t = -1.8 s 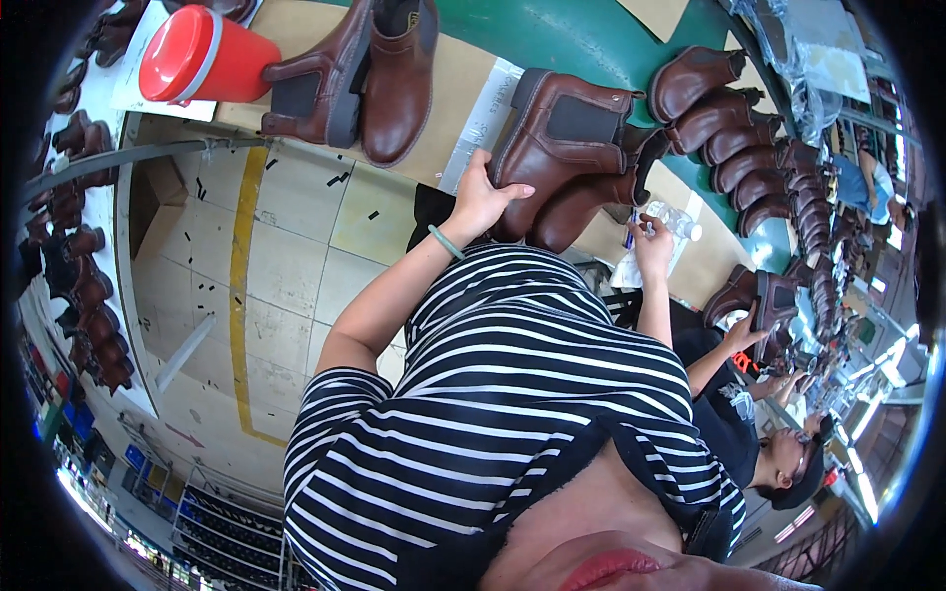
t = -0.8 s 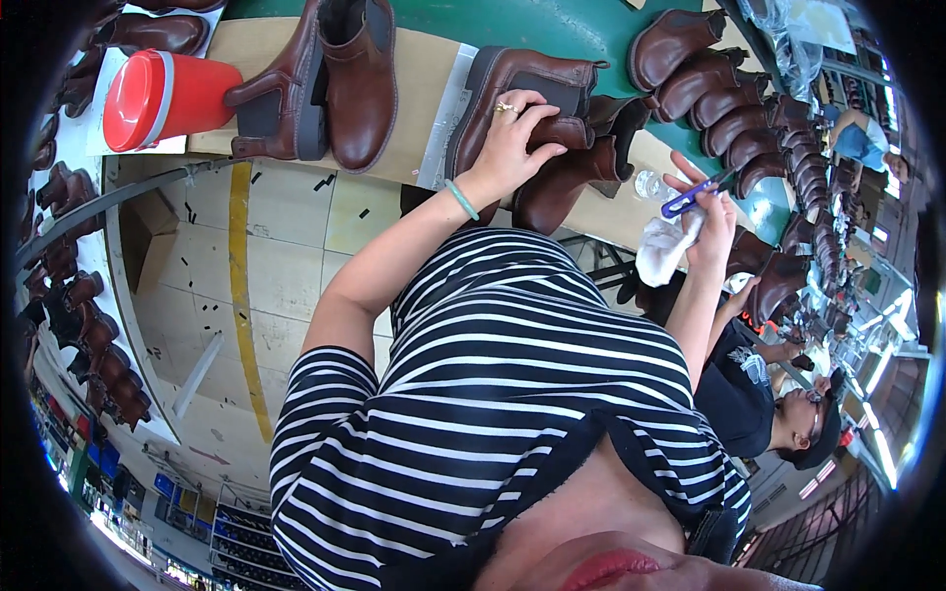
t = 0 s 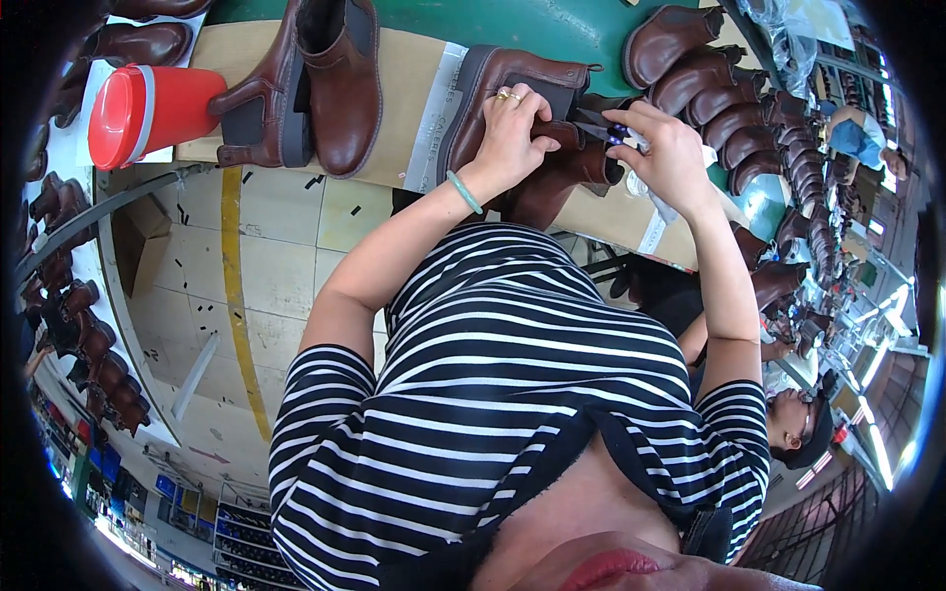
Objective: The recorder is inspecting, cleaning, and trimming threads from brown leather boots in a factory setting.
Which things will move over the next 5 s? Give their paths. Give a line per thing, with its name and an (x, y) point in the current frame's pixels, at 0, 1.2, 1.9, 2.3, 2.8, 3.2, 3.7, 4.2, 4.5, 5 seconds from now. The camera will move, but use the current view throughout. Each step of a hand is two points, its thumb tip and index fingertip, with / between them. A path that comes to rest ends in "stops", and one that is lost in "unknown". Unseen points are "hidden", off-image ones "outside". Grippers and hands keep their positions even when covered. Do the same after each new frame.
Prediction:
brown leather boot: (500, 111) (498, 110) (499, 110) (499, 110) (495, 108) (480, 130) stops
brown leather boot: (562, 177) (562, 177) (562, 177) (562, 177) (562, 177) (562, 177) (571, 169) (544, 155) stops
purple thread snips: (606, 131) (587, 129) (587, 130) (589, 130) (661, 128) (653, 214) (605, 198) (605, 189) (605, 179) (616, 187)
white cloth: (658, 185) (656, 177) (656, 181) (656, 180) (673, 209) (641, 268) (587, 252) (584, 239) (584, 231) (598, 240)
left hand: (553, 142)/(543, 118) (553, 143)/(541, 120) (554, 144)/(542, 121) (554, 143)/(544, 120) (547, 143)/(534, 119) (467, 138)/(439, 90) (595, 164)/(593, 152) (543, 123)/(551, 120) (543, 125)/(545, 115) (535, 119)/(547, 114)
right hand: (618, 153)/(612, 118) (603, 143)/(597, 124) (607, 144)/(598, 126) (608, 145)/(599, 126) (657, 152)/(662, 125) (647, 215)/(644, 200) (593, 207)/(602, 199) (592, 194)/(607, 188) (595, 186)/(609, 179) (612, 196)/(618, 189)

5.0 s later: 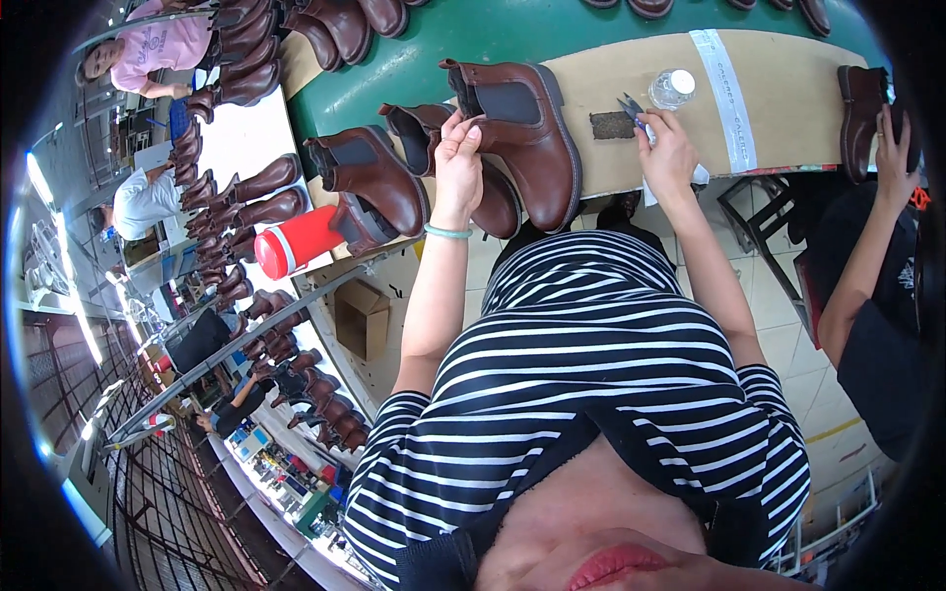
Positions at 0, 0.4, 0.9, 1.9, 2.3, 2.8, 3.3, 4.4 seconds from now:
brown leather boot: (526, 139) (530, 138) (547, 141) (546, 139) (550, 141) stops
purple thread snips: (637, 118) (643, 123) (643, 123) (643, 115) (662, 109) (563, 113) (541, 112) (536, 110)
white cloth: (658, 186) (625, 196) (624, 202) (675, 194) (658, 185) (621, 170) (598, 39) (568, 22)
left hand: (475, 129)/(486, 117) (496, 133)/(498, 113) (497, 198)/(500, 188) (527, 132)/(514, 129) (524, 126)/(528, 121) stops
right hand: (640, 130)/(643, 119) (602, 136)/(599, 130) (590, 146)/(588, 137) (641, 134)/(655, 127) (656, 128)/(657, 123) (566, 129)/(544, 96) (557, 108)/(532, 98) (548, 96)/(525, 95)

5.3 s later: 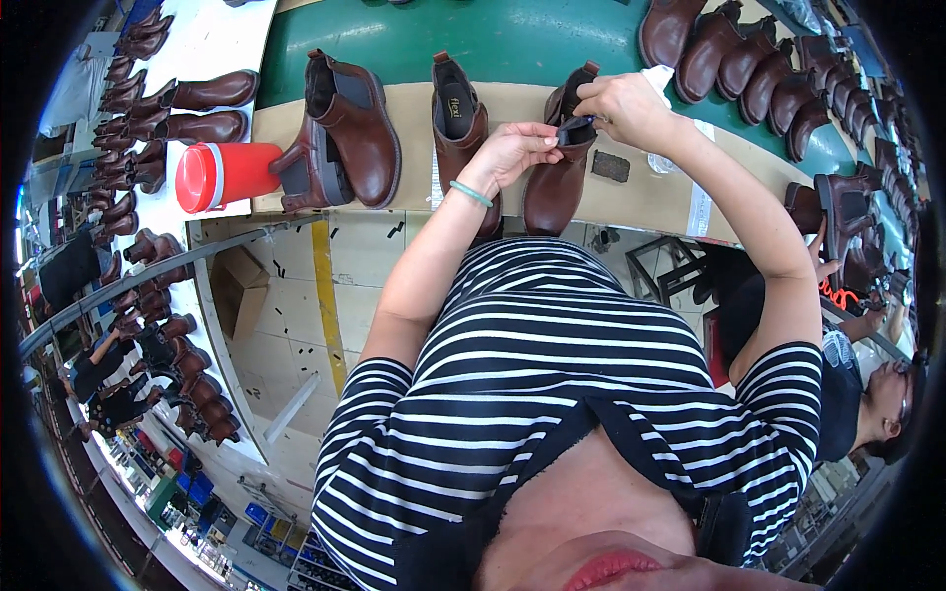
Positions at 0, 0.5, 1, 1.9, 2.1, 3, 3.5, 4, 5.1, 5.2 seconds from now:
purple thread snips: (576, 127) (652, 122) (579, 134) (576, 129) (575, 130) (604, 107) (628, 162) (629, 162) (641, 178) (641, 178)
white cloth: (656, 81) (667, 186) (674, 115) (663, 91) (663, 91) (693, 137) (629, 222) (619, 211) (625, 146) (623, 143)
left hand: (550, 138)/(557, 134) (553, 137)/(560, 134) (549, 137)/(554, 133) (549, 137)/(557, 134) (550, 137)/(556, 135) (550, 138)/(557, 135) (561, 119)/(558, 112) (574, 75)/(575, 65) (556, 91)/(546, 47) (559, 83)/(558, 50)
right hand: (600, 122)/(583, 110) (644, 137)/(654, 116) (602, 141)/(588, 120) (599, 132)/(583, 117) (599, 131)/(582, 116) (614, 124)/(609, 97) (622, 172)/(639, 166) (643, 175)/(637, 158) (619, 95)/(618, 92) (608, 89)/(608, 85)

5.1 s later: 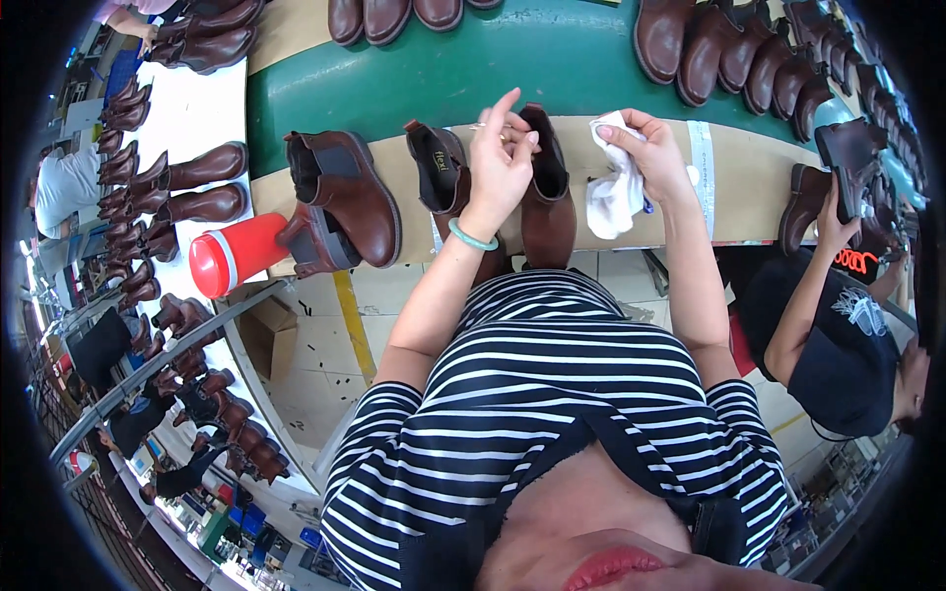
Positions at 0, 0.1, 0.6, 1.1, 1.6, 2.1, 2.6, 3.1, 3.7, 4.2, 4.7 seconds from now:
brown leather boot: (449, 192) (449, 192) (449, 192) (458, 212) (454, 211) (451, 200) (448, 197) (474, 198) (477, 188) (548, 62) (603, 17)
brown leather boot: (547, 195) (546, 195) (536, 197) (536, 197) (536, 197) (536, 197) (536, 197) (536, 197) (554, 167) (608, 114) (651, 37)
white cloth: (613, 185) (611, 180) (602, 147) (480, 145) (508, 128) (501, 136) (527, 140) (582, 270) (576, 253) (595, 100) (623, 115)
left hand: (535, 136)/(517, 90) (537, 125)/(530, 91) (525, 123)/(508, 93) (428, 126)/(427, 119) (434, 133)/(419, 116) (428, 153)/(426, 147) (422, 153)/(414, 143) (458, 206)/(440, 182) (446, 181)/(433, 164) (478, 107)/(471, 87) (471, 172)/(472, 157)
right hand: (601, 130)/(600, 125) (589, 125)/(588, 119) (569, 96)/(571, 91) (442, 106)/(447, 98) (460, 92)/(463, 88) (443, 117)/(448, 114) (479, 121)/(485, 114) (539, 233)/(503, 165) (509, 214)/(516, 175) (581, 33)/(589, 29) (636, 65)/(634, 45)

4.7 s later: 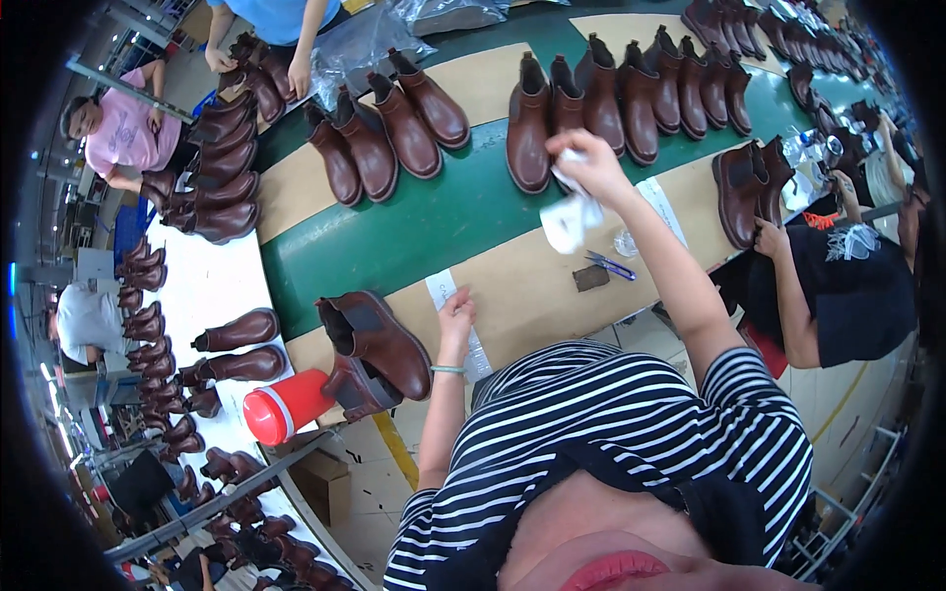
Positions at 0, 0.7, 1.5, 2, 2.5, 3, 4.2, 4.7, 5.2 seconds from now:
white cloth: (569, 211) (656, 274) (631, 262) (648, 260) (652, 292) (604, 316) (539, 245) (513, 234) (496, 258)
small clear plastic bottle: (627, 241) (634, 236) (631, 208) (647, 218) (633, 227) stops
brown leather boot: (405, 130) (405, 130) (405, 130) (405, 130) (405, 130) (419, 136) (485, 332) (485, 332) (476, 321)
brown leather boot: (433, 103) (433, 103) (433, 103) (433, 103) (433, 103) (440, 106) (516, 289) (507, 304) (459, 336)
left hand: (472, 300)/(469, 287) (631, 255)/(629, 218) (619, 208)/(637, 199) (625, 218)/(641, 202) (544, 152)/(549, 138) (431, 90)/(419, 84) (486, 233)/(465, 210) (483, 223)/(478, 220) (462, 257)/(459, 252)
right hand: (563, 166)/(556, 150) (664, 242)/(665, 235) (641, 240)/(645, 230) (658, 232)/(659, 220) (671, 262)/(673, 256) (586, 285)/(592, 284) (511, 221)/(517, 216) (486, 215)/(496, 205) (468, 241)/(475, 225)

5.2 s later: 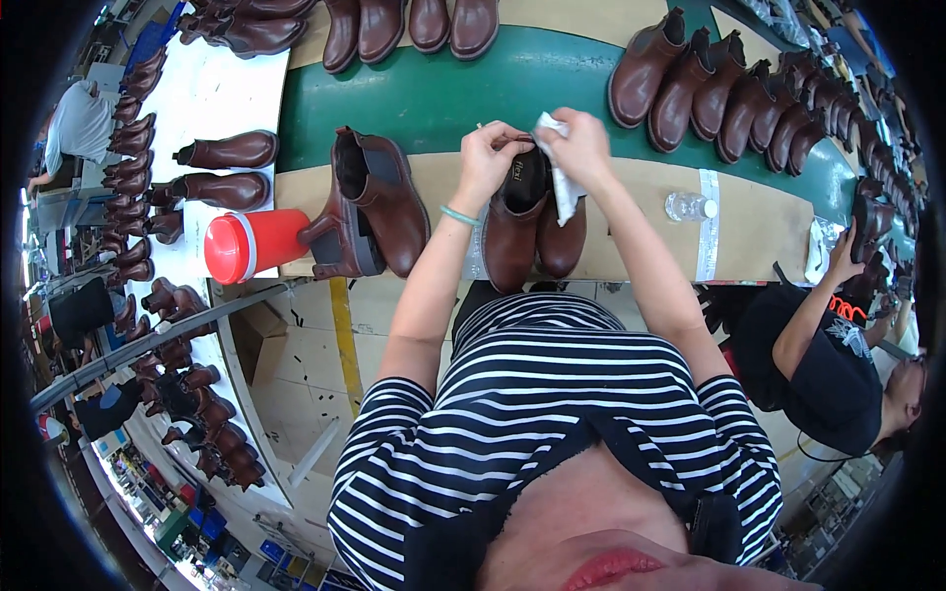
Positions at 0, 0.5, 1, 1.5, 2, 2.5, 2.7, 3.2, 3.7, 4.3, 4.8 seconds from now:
white cloth: (560, 165) (649, 181) (626, 213) (607, 198) (609, 203) (545, 207) (546, 210) (653, 246) (638, 277) (587, 296) (597, 299)
brown leather boot: (514, 219) (515, 223) (525, 248) (525, 248) (514, 225) (510, 233) (513, 233) (513, 224) (506, 213) (483, 209) (515, 202)
brown leather boot: (562, 229) (562, 229) (589, 203) (584, 211) (574, 197) (574, 197) (574, 197) (574, 197) (574, 197) (561, 191) (575, 193)
left hand: (524, 148)/(523, 142) (539, 139)/(534, 117) (552, 169)/(542, 124) (566, 174)/(527, 117) (520, 161)/(511, 152) (516, 202)/(493, 152) (522, 203)/(498, 152) (506, 211)/(479, 155) (450, 189)/(442, 172) (473, 252)/(477, 253) (516, 259)/(486, 240)
right hand: (541, 135)/(553, 124) (624, 140)/(626, 138) (615, 172)/(611, 170) (585, 165)/(591, 151) (580, 169)/(578, 165) (518, 189)/(519, 176) (519, 192)/(521, 179) (633, 206)/(628, 200) (625, 249)/(617, 231) (584, 240)/(568, 233) (587, 257)/(577, 237)

